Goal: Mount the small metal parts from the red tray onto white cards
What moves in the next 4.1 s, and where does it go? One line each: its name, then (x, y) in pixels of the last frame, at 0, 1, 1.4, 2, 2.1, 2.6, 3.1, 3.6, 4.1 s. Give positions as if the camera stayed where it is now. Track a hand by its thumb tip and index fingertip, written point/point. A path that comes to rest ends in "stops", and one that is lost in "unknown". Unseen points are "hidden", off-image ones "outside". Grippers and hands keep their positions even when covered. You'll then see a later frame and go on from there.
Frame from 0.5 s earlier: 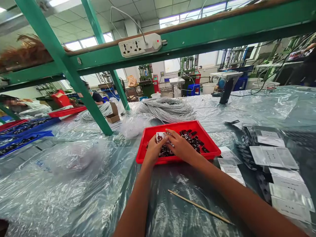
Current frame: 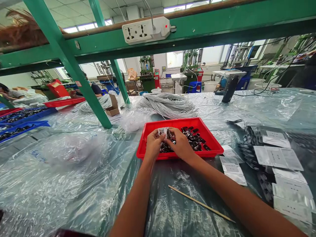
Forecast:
thin wooden stick: (201, 203) (201, 203) (201, 203) (201, 203) (201, 203) (194, 186) (188, 169) (182, 155) (186, 158)
white card: (163, 133) (157, 133) (154, 132) (111, 136) (103, 137) (108, 155) (114, 176) stops
white card: (234, 173) (234, 173) (234, 173) (226, 165) (226, 166) (167, 225) (178, 193) (176, 197) (176, 199)
left hand: (168, 134)/(166, 131) (165, 134)/(160, 129) (159, 132)/(155, 128) unknown
right hand: (165, 139)/(165, 131) (164, 141)/(161, 130) (168, 137)/(168, 135) (220, 168)/(227, 161) (227, 175)/(226, 165) (192, 229)/(172, 215) (201, 180)/(207, 181) (170, 161)/(181, 176) (168, 166)/(180, 180)

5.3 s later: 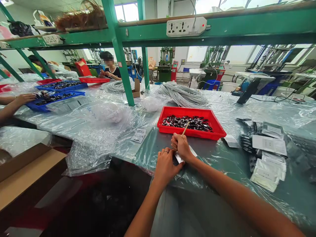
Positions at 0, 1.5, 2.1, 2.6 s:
thin wooden stick: (185, 130) (203, 137) stops
white card: (184, 155) (185, 105) (182, 106) (181, 110)
left hand: (182, 161)/(176, 155) (183, 108)/(181, 107) (182, 112)/(179, 110) (180, 112)/(179, 111)
right hand: (172, 133)/(178, 143) (180, 112)/(180, 106) (181, 116)/(179, 110) (181, 116)/(180, 117)

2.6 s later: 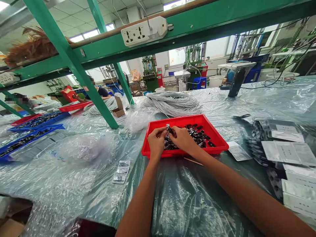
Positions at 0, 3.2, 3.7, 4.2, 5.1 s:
thin wooden stick: (197, 163) (197, 163) (197, 163) (211, 170) (215, 159)
white card: (167, 129) hidden (127, 148) stops
white card: (238, 151) (228, 145) (189, 188) (187, 185) (196, 189)
right hand: (171, 133)/(170, 134) (228, 151)/(228, 145) (199, 195)/(189, 176) (217, 173)/(214, 172) (195, 159)/(197, 177)

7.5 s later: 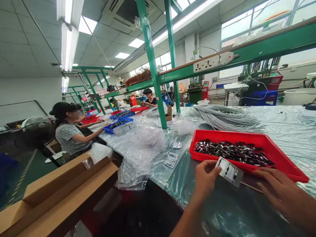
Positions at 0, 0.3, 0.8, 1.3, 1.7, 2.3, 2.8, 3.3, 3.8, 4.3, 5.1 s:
thin wooden stick: (253, 188) (258, 172) stops
white card: (229, 172) (223, 131) (216, 135) (212, 133) (208, 132) (207, 132) (210, 129) (212, 130) (208, 132) (208, 134) hidden
left hand: (225, 167)/(220, 164) (225, 133)/(222, 133) (216, 134)/(211, 134) (215, 132)/(212, 132) (215, 133)/(209, 131) (208, 130)/(206, 132) (205, 133)/(211, 129) (208, 134)/(217, 130) (208, 129)/(205, 129) (216, 138)/(211, 134) (179, 130)/(172, 126)
right hand: (260, 185)/(253, 176) (220, 138)/(218, 130) (217, 138)/(218, 140) (212, 140)/(211, 131) (209, 140)/(209, 129) (218, 136)/(216, 129) (216, 138)/(214, 129) (212, 139)/(213, 136) (216, 137)/(212, 128) (215, 139)/(213, 134) (229, 149)/(233, 143)

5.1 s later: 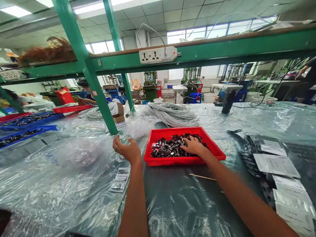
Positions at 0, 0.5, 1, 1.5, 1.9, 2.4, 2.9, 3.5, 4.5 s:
thin wooden stick: (205, 177) (205, 177) (205, 177) (210, 181) (237, 176) (205, 162) (210, 162) (186, 168) (194, 169)
white card: hidden hidden (265, 174) (179, 194) (180, 191) (184, 191) (185, 188) (180, 194) (180, 193)
left hand: (130, 139)/(120, 134) (136, 137)/(129, 131) (148, 135)/(145, 129) (185, 205)/(183, 184) (181, 202)/(177, 182) (187, 198)/(183, 181) (189, 197)/(176, 179) (191, 198)/(177, 188) (178, 211)/(171, 187)
right hand: (180, 147)/(182, 140) (215, 138)/(212, 127) (245, 169)/(237, 159) (221, 180)/(213, 182) (211, 155)/(211, 170) (187, 154)/(189, 172) (187, 154)/(193, 172) (170, 174)/(182, 185) (186, 178)/(194, 180)

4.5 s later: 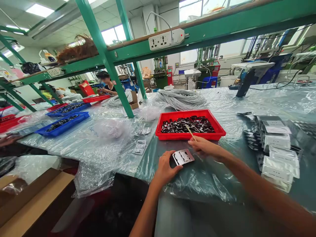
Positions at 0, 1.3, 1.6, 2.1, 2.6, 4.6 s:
white card: (183, 157) (174, 120) (173, 118) (171, 115) (168, 116) (147, 136)
left hand: (181, 167)/(176, 153) (172, 117)/(171, 116) (169, 115)/(170, 115) (173, 116)/(173, 116) (168, 114)/(167, 116) unknown
right hand: (187, 144)/(193, 147) (183, 117)/(181, 116) (174, 122)/(172, 115) (172, 121)/(171, 113) (179, 119)/(175, 114) (210, 150)/(202, 141)

